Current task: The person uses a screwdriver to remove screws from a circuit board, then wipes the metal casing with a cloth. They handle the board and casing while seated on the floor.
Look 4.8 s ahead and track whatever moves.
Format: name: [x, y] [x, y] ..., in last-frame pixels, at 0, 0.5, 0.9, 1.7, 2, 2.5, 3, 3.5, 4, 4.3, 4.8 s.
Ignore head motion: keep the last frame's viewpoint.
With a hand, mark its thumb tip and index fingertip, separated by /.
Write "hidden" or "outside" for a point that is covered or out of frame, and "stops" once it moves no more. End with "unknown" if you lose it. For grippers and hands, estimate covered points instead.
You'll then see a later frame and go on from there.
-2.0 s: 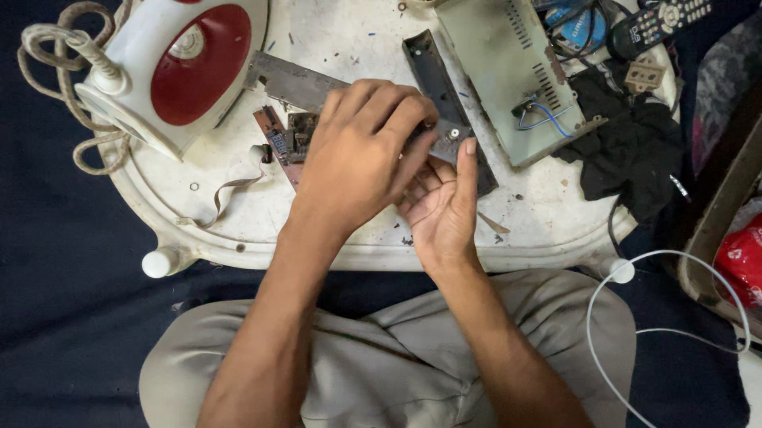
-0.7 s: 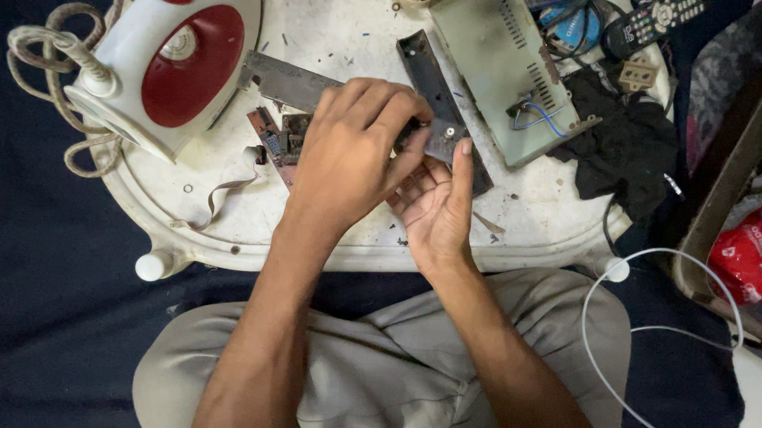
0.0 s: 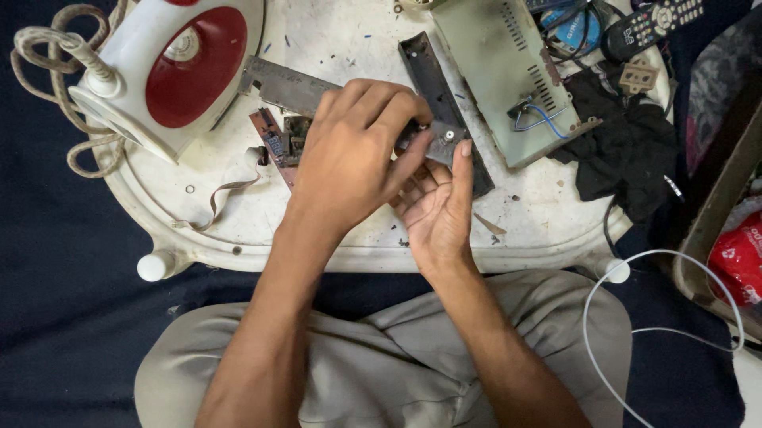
left hand: [431, 135]/[422, 115] [438, 127]/[419, 111] [436, 132]/[420, 116] [429, 139]/[425, 119] [427, 139]/[424, 113] [427, 137]/[412, 113] [417, 147]/[420, 108] [429, 136]/[412, 111] [426, 138]/[425, 113] [422, 141]/[422, 113] [429, 131]/[412, 112]

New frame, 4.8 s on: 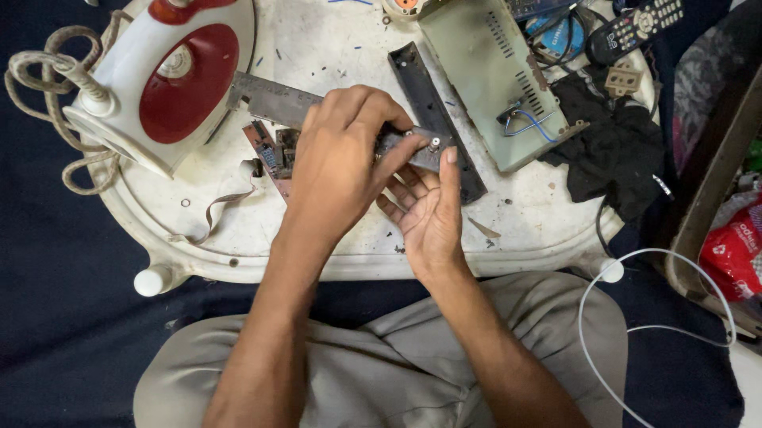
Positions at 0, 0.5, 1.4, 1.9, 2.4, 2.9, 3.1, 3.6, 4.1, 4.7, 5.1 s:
dark metal casing tray: [305, 109] [307, 110] [302, 111] [306, 111] [300, 109] [343, 116] [347, 117] [346, 113] [349, 120] [343, 117] [343, 109]
left hand: [417, 140]/[400, 123] [416, 148]/[416, 124] [414, 142]/[404, 124] [416, 155]/[410, 117] [403, 108]/[390, 100] [314, 212]/[311, 215] [308, 207]/[307, 213] [352, 201]/[333, 192] [378, 158]/[385, 107] [375, 149]/[372, 115] [375, 135]/[375, 103]
right hand: [457, 156]/[401, 162] [458, 157]/[404, 155] [457, 158]/[403, 157] [461, 156]/[403, 157] [460, 156]/[402, 152] [462, 148]/[403, 152] [462, 149]/[400, 150] [464, 147]/[401, 148] [474, 155]/[406, 147] [422, 169]/[414, 159] [416, 174]/[414, 161]

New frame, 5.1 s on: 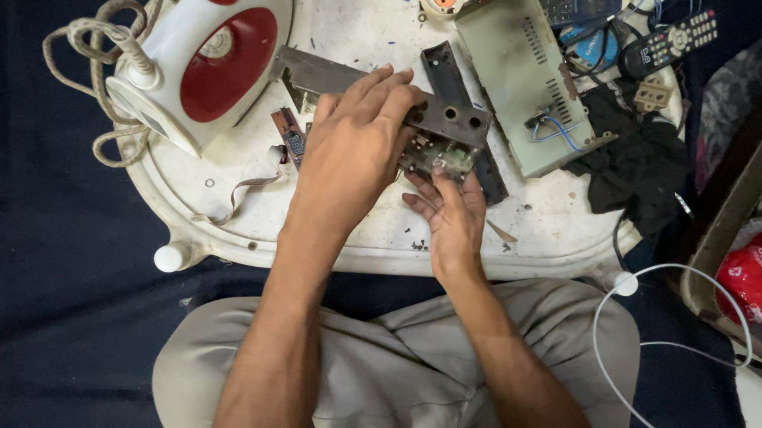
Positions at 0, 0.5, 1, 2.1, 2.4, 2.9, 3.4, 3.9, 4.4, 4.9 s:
dark metal casing tray: [381, 100] [388, 98] [392, 73] [446, 104] [449, 100] [456, 97] [447, 103] [424, 113] [423, 115] [442, 103]
small green circuit board with connectors: [436, 157] [439, 167] [424, 176] hidden hidden hidden hidden hidden hidden hidden
left hand: [410, 128]/[414, 96] [388, 115]/[408, 70] [353, 82]/[373, 27] [394, 96]/[377, 64] [401, 99]/[384, 68] [411, 107]/[389, 71] [421, 94]/[361, 43] [415, 74]/[386, 45] [422, 70]/[389, 47] [343, 34]/[344, 13]
right hand: [440, 171]/[438, 159] [446, 181]/[443, 166] [428, 185]/[419, 180] [522, 151]/[487, 131] [502, 147]/[490, 128] [509, 142]/[497, 125] [504, 147]/[487, 130] [480, 155]/[468, 147] [481, 166]/[469, 148] [503, 156]/[490, 138]

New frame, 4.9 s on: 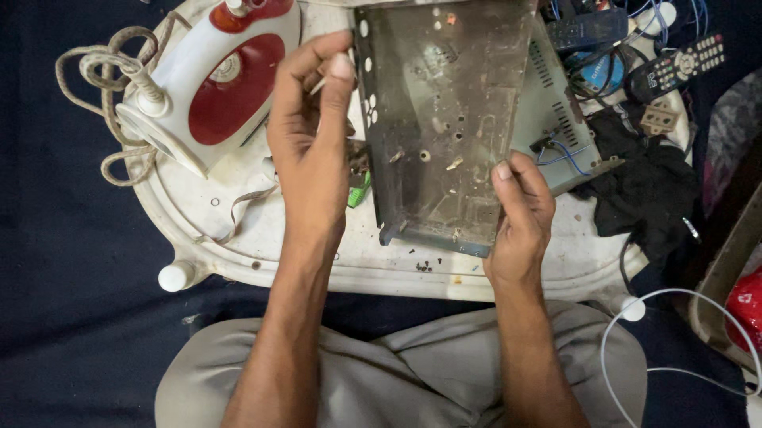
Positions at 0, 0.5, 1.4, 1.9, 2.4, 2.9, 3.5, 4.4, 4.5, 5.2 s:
dark metal casing tray: [443, 124] [491, 114] [482, 146] [493, 135] [497, 147] [485, 142] [488, 121] [499, 141] [499, 131] [467, 67]
black cloth: [643, 185] [643, 185] [643, 185] [643, 185] [632, 171] [613, 162] [546, 150] [605, 150] [609, 159] [529, 199]
left hand: [347, 65]/[348, 45] [381, 103]/[383, 89] [426, 124]/[435, 136] [429, 134]/[433, 135] [441, 148]/[441, 144] [426, 148]/[425, 141] [418, 159]/[413, 115] [435, 167]/[435, 115] [424, 155]/[421, 108] [366, 126]/[365, 58]
right hand: [503, 174]/[491, 157] [540, 158]/[525, 145] [534, 166]/[522, 159] [567, 166]/[553, 157] [584, 176]/[617, 181] [566, 176]/[594, 158] [477, 197]/[495, 113] [510, 197]/[518, 143] [560, 172]/[590, 127] [472, 246]/[468, 202]

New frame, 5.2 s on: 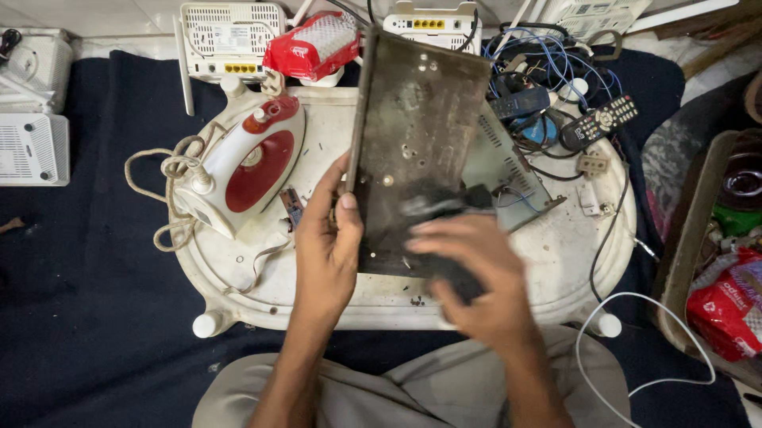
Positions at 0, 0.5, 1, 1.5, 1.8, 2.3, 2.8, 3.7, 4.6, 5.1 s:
dark metal casing tray: [412, 155] [427, 174] [431, 201] [441, 227] [415, 222] [412, 235] [427, 233] [449, 253] [466, 247] [432, 246]
black cloth: [452, 232] [496, 254] [511, 213] [477, 226] [455, 217] [435, 211] [474, 235] [432, 223] [443, 239] [471, 235]
left hand: [350, 195]/[349, 154] [366, 207]/[362, 169] [376, 213]/[385, 187] [393, 227]/[394, 182] [460, 265]/[472, 201] [437, 227]/[414, 185] [476, 274]/[487, 228] [422, 227]/[431, 189] [439, 234]/[434, 191] [476, 269]/[497, 226]
right hand: [436, 274]/[424, 240] [524, 212]/[530, 173] [533, 210]/[573, 173] [483, 218]/[478, 192] [480, 220]/[457, 197] [508, 209]/[438, 188] [517, 215]/[452, 185] [511, 213]/[447, 179] [543, 202]/[469, 171] [513, 201]/[435, 178]

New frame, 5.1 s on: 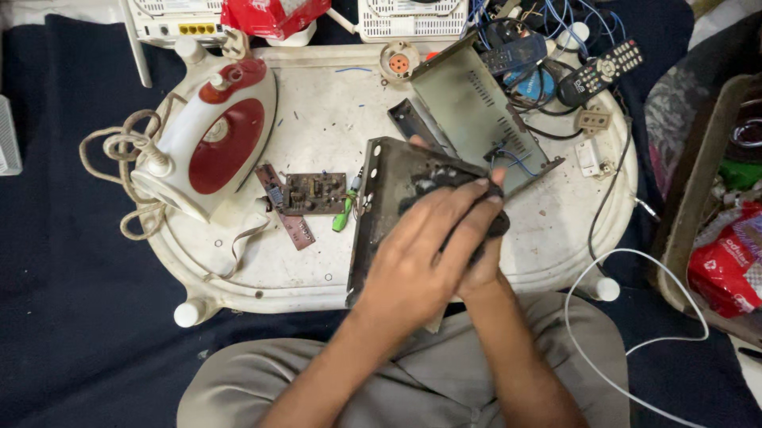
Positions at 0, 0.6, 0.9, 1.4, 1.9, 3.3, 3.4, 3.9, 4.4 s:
dark metal casing tray: [417, 220] [432, 217] [442, 224] [421, 230] [436, 225] [491, 189] [491, 189] [477, 195] [450, 191]
black cloth: [458, 208] [467, 229] [406, 231] [415, 205] [407, 195] [447, 244] [435, 233] [377, 199] [451, 189]
left hand: [466, 245]/[489, 197] [485, 278]/[503, 248] [412, 226]/[395, 186] [428, 215]/[438, 179] [405, 205]/[407, 163] [435, 271]/[428, 232] [414, 251]/[402, 211] [385, 225]/[369, 189] [441, 227]/[442, 179]
right hand: [506, 165]/[418, 143] [533, 158]/[443, 133] [526, 166]/[439, 138] [499, 170]/[421, 148] [511, 175]/[434, 137] [607, 202]/[545, 134] [607, 204]/[548, 133] [581, 196]/[514, 137] [549, 194]/[489, 153]

